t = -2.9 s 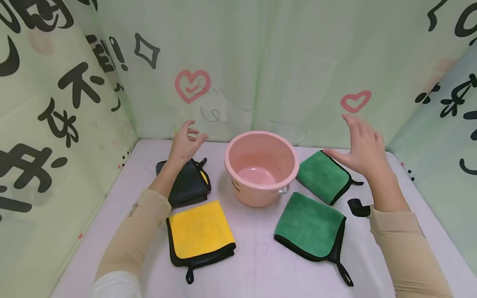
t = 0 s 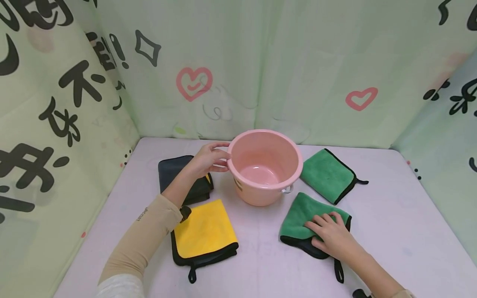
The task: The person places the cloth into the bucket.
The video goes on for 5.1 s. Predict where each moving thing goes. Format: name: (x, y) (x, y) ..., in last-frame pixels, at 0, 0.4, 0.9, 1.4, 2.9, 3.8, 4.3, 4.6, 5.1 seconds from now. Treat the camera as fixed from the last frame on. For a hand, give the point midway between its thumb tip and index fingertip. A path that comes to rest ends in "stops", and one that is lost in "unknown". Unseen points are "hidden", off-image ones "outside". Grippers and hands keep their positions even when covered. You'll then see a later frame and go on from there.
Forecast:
green cloth with black trim: (313, 223) (314, 222) (315, 218) (326, 199) (273, 148) (258, 156) (256, 160) stops
right hand: (312, 229) (310, 227) (317, 223) (328, 204) (276, 156) (258, 168) (254, 171) stops

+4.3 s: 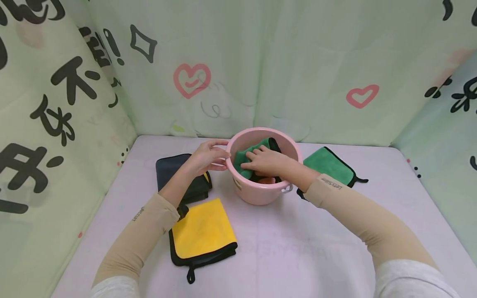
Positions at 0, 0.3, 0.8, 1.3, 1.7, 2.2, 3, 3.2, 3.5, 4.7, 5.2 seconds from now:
green cloth with black trim: (256, 159) (256, 161) (256, 162) (260, 168) stops
green cloth with black trim: (330, 169) (330, 169) (330, 169) (330, 169) (330, 169) (330, 169) (330, 169) (327, 174) (326, 172) (322, 158) (318, 135)
right hand: (253, 170) (253, 171) (255, 173) (258, 162) (288, 139) (325, 146) (325, 178) (325, 179) (325, 177) (334, 162) (332, 140)

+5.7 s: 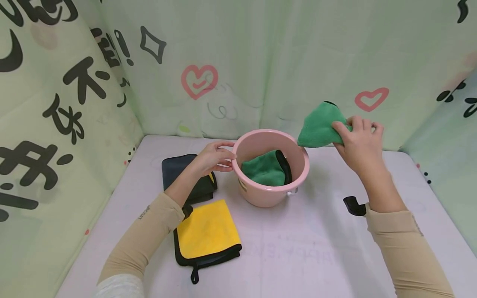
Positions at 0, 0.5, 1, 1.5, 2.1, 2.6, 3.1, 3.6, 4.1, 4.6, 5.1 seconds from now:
green cloth with black trim: (324, 127) (285, 142) (264, 155) (261, 161) (263, 163) (263, 164) (268, 165) stops
right hand: (338, 133) (299, 147) (274, 162) (267, 169) (269, 173) (270, 175) (272, 166) (313, 128) (312, 147) (309, 151) (308, 151)

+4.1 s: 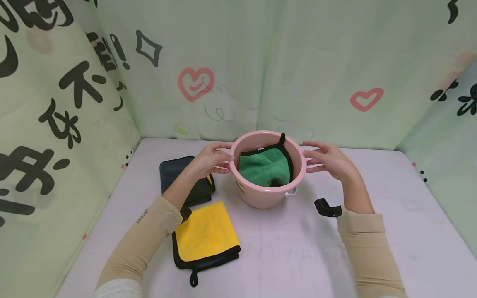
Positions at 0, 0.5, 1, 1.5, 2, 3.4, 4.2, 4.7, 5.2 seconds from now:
yellow cloth with black trim: (206, 235) (206, 235) (206, 235) (206, 235) (206, 235) (205, 231) (208, 206) (200, 166) (240, 152)
left hand: (240, 151) (240, 152) (233, 155) (216, 214) (213, 247) (211, 242) (205, 209) (198, 174) (237, 158)

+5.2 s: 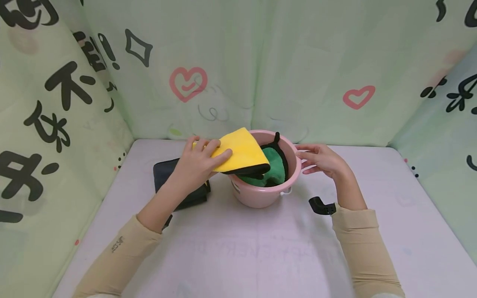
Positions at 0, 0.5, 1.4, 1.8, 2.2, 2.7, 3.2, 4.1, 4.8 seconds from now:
yellow cloth with black trim: (235, 152) (261, 155) (266, 157) (265, 161) (264, 162) (263, 163) (262, 163) (259, 166) (259, 166)
left hand: (232, 158) (261, 157) (276, 168) (277, 172) (275, 174) (272, 176) (275, 177) (240, 149) (199, 170)

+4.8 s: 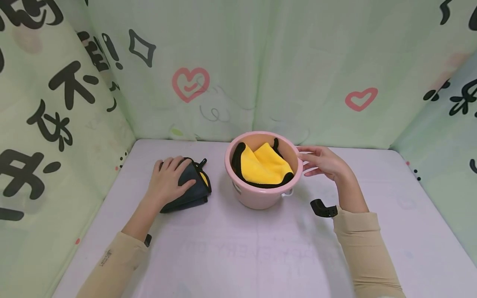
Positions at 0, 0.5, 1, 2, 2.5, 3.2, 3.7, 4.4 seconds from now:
dark gray cloth with yellow underside: (183, 185) (183, 185) (183, 183) (186, 172) (203, 130) (263, 151) (270, 158) (265, 156)
left hand: (200, 170) (190, 189) (189, 195) (187, 174) (199, 132) (257, 150) (272, 160) (275, 173)

